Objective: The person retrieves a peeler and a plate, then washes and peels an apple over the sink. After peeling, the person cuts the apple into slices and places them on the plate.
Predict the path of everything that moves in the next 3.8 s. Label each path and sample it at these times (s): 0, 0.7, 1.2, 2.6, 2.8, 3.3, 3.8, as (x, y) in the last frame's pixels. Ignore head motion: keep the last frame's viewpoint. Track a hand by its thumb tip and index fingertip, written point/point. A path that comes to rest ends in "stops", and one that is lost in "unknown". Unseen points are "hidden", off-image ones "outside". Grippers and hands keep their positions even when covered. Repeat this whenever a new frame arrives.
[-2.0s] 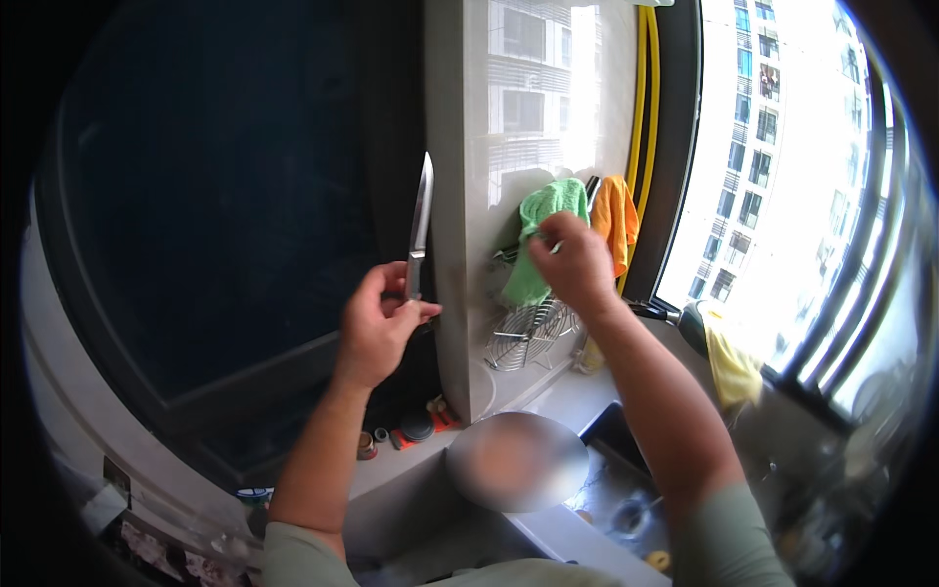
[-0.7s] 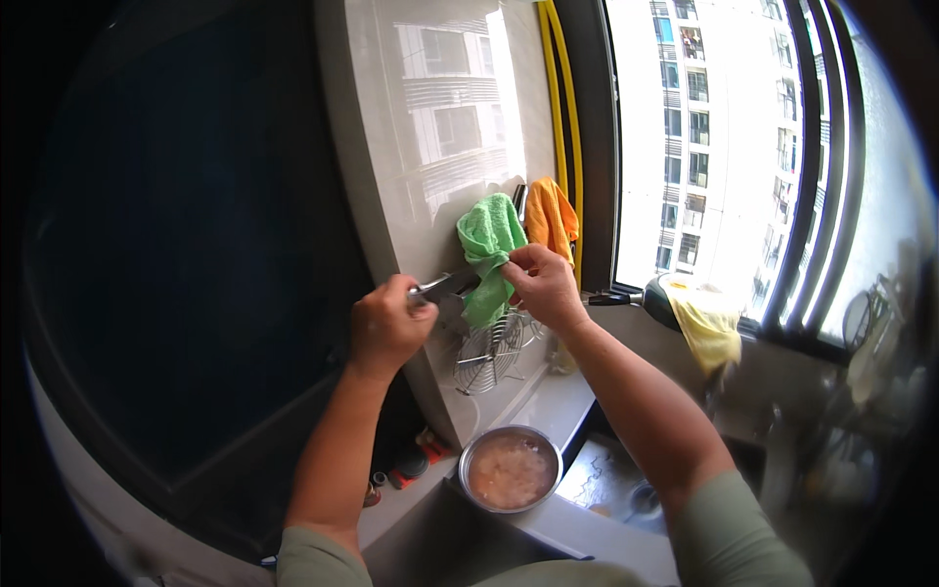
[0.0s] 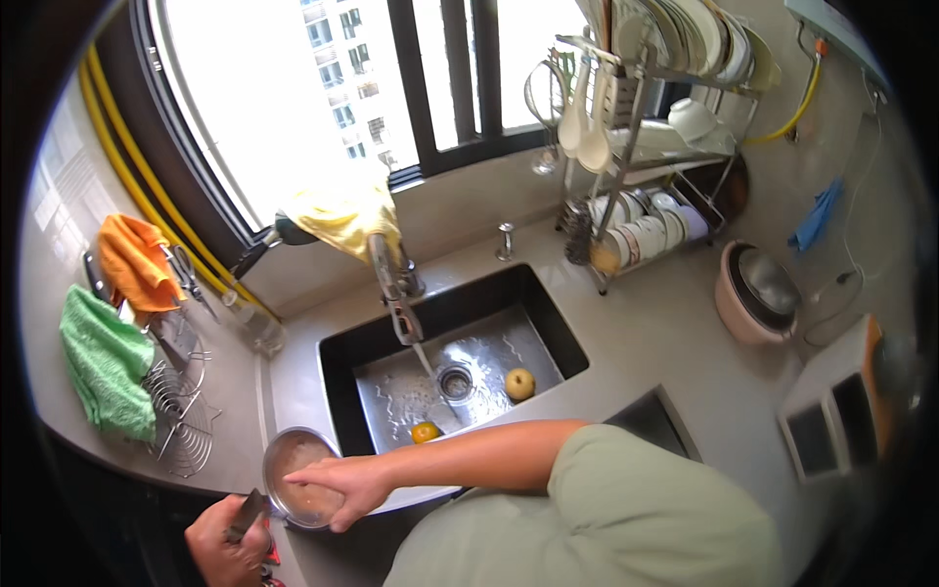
small steel knife: (245, 517) (420, 398) (437, 378) (459, 375) stops
metal peeler: hidden (530, 356) (453, 355) (477, 359) (474, 353) (473, 359) hidden
left hand: (255, 509)/(251, 510) (420, 380)/(429, 382) (430, 369)/(436, 368) (439, 366)/(440, 368) (433, 370)/(435, 367) (422, 371)/(425, 365) (447, 367)/(438, 365)
right hand: (339, 522)/(289, 480) (546, 376)/(540, 376) (449, 376)/(453, 382) (471, 380)/(478, 387) (472, 380)/(480, 388) (470, 385)/(476, 392) (470, 395)/(466, 378)

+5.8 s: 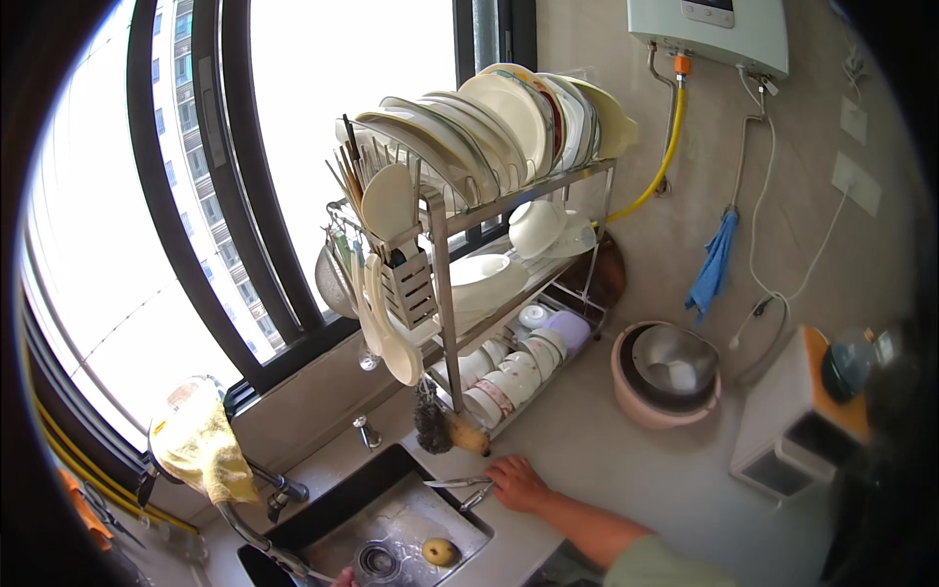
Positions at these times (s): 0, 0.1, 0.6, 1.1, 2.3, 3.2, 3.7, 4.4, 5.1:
metal peeler: (475, 497) (479, 497) (486, 487) (486, 487) (486, 487) (486, 487) (486, 487) (478, 499) (333, 541)
white plate with pink pattern: (506, 123) (506, 123) (506, 123) (499, 103) (639, 391) (594, 476) (586, 480) (560, 488) (560, 488)
yellow apple: (439, 552) (439, 552) (439, 552) (439, 552) (439, 552) (439, 552) (445, 548) (343, 573) (329, 581)
left hand: (354, 570)/(361, 573) (353, 573)/(359, 576) outside outside (339, 574)/(348, 580) (416, 571)/(403, 554) (454, 561)/(442, 536) (328, 570)/(349, 560) (321, 576)/(310, 567)
right hand: (498, 485)/(489, 475) (500, 481)/(492, 473) (542, 329)/(544, 314) (494, 115)/(499, 125) (667, 381)/(664, 373) (622, 475)/(622, 477) (612, 466)/(623, 459) (495, 487)/(490, 485) (327, 554)/(339, 562)

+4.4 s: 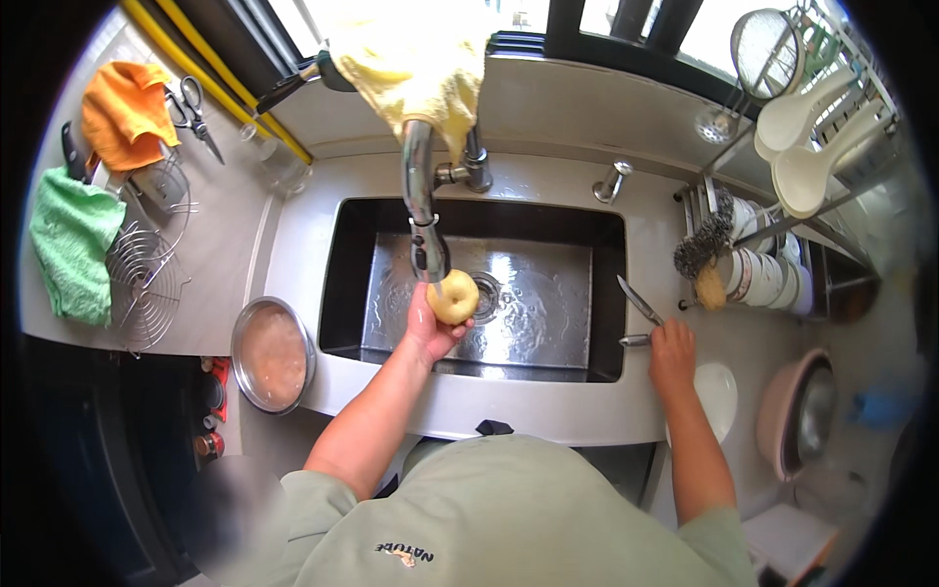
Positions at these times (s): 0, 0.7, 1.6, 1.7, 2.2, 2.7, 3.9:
metal peeler: (638, 340) (473, 255) (510, 254) (510, 250) (545, 314) (534, 320) (416, 200)
yellow apple: (452, 296) (431, 296) (481, 283) (479, 278) (479, 321) (501, 327) (394, 337)
left hand: (433, 279)/(466, 285) (426, 284)/(418, 263) (470, 252)/(472, 261) (470, 251)/(475, 257) (458, 291)/(487, 300) (516, 355)/(488, 290) (406, 365)/(380, 306)
right hand: (658, 344)/(658, 340) (451, 263)/(454, 279) (499, 253)/(497, 289) (503, 249)/(493, 289) (556, 337)/(557, 318) (549, 345)/(551, 326) (440, 216)/(443, 202)

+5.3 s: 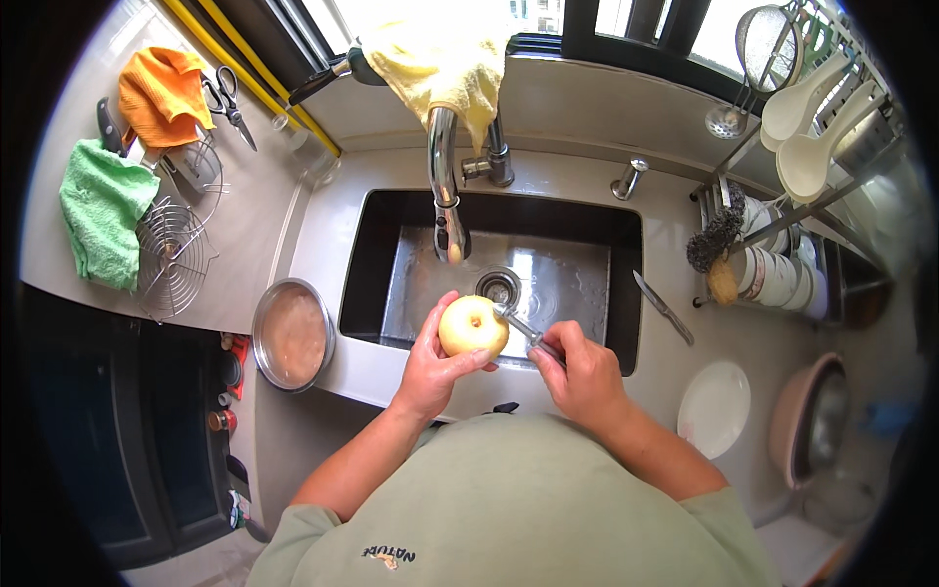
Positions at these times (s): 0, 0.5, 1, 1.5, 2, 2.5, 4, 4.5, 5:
metal peeler: (524, 330) (504, 344) (531, 316) (536, 294) (480, 351) (494, 316) (494, 318) (476, 333) (560, 279)
yellow apple: (474, 329) (479, 332) (481, 337) (489, 347) (482, 342) (474, 329) (485, 311) (485, 307) (490, 315)
left hand: (486, 353)/(456, 295) (499, 362)/(466, 303) (457, 342)/(482, 312) (445, 331)/(486, 317) (446, 303)/(490, 321) (443, 299)/(482, 302) (443, 285)/(488, 291) (438, 282)/(497, 290) (457, 291)/(508, 306)
right hand: (537, 353)/(551, 342) (529, 365)/(533, 356) (547, 336)/(549, 331) (551, 319)/(552, 322) (513, 364)/(524, 363) (526, 335)/(537, 337) (526, 334)/(532, 333) (512, 347)/(524, 346) (567, 301)/(573, 305)

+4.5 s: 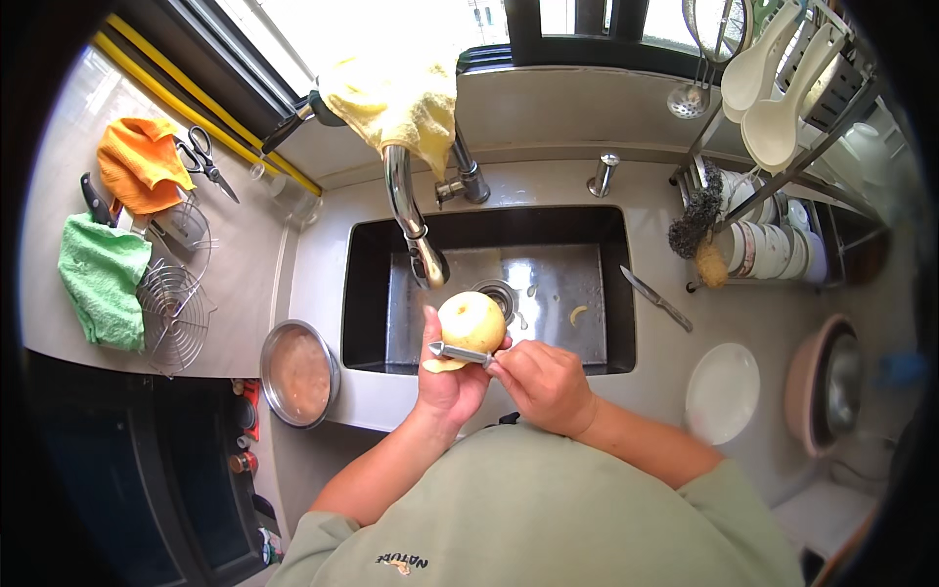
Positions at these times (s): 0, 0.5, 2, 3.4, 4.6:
metal peeler: (464, 354) (545, 287) (501, 329) hidden (535, 293)
yellow apple: (471, 326) (478, 333) (485, 321) (478, 360) (479, 359)
left hand: (422, 309)/(481, 308) (443, 314)/(495, 322) (458, 296)/(502, 305) (440, 316)/(495, 337) (438, 322)/(491, 333)
right hand: (501, 362)/(512, 360) (555, 307)/(562, 310) (530, 348)/(537, 336) (538, 327)/(545, 326) (546, 312)/(552, 313)

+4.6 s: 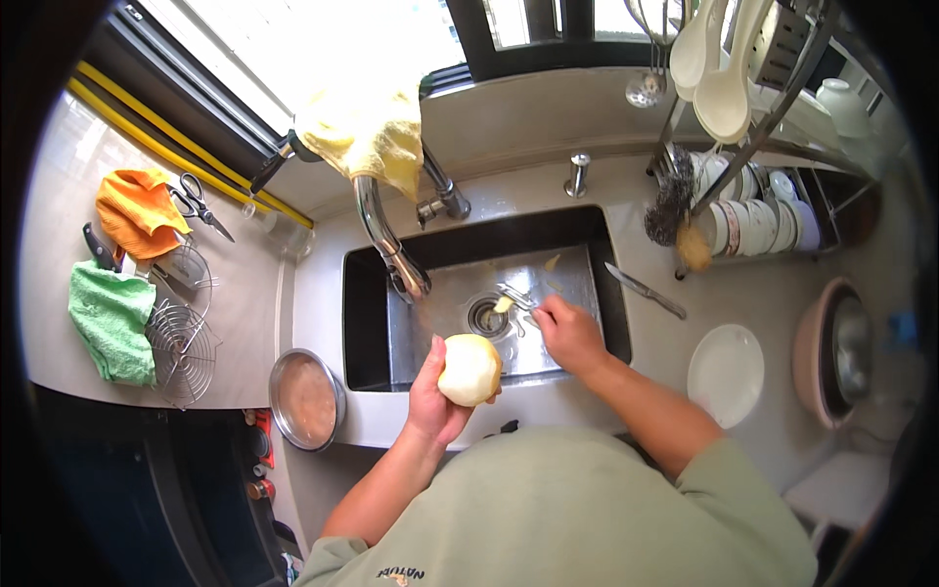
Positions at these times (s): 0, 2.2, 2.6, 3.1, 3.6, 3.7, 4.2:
metal peeler: (519, 299) (474, 349) (514, 320) (512, 309) (538, 302) (506, 311) (473, 345)
yellow apple: (469, 368) (461, 350) (462, 346) (473, 345) (448, 350) (449, 348) (469, 348)
left hand: (427, 336)/(480, 342) (412, 331)/(470, 329) (416, 326)/(472, 328) (430, 327)/(482, 323) (410, 330)/(467, 326) (396, 332)/(463, 325) (449, 349)/(480, 332)
right hand: (533, 316)/(538, 317) (510, 360)/(513, 352) (528, 329)/(534, 326) (523, 331)/(535, 328) (540, 327)/(551, 317) (530, 335)/(537, 324) (505, 361)/(513, 355)

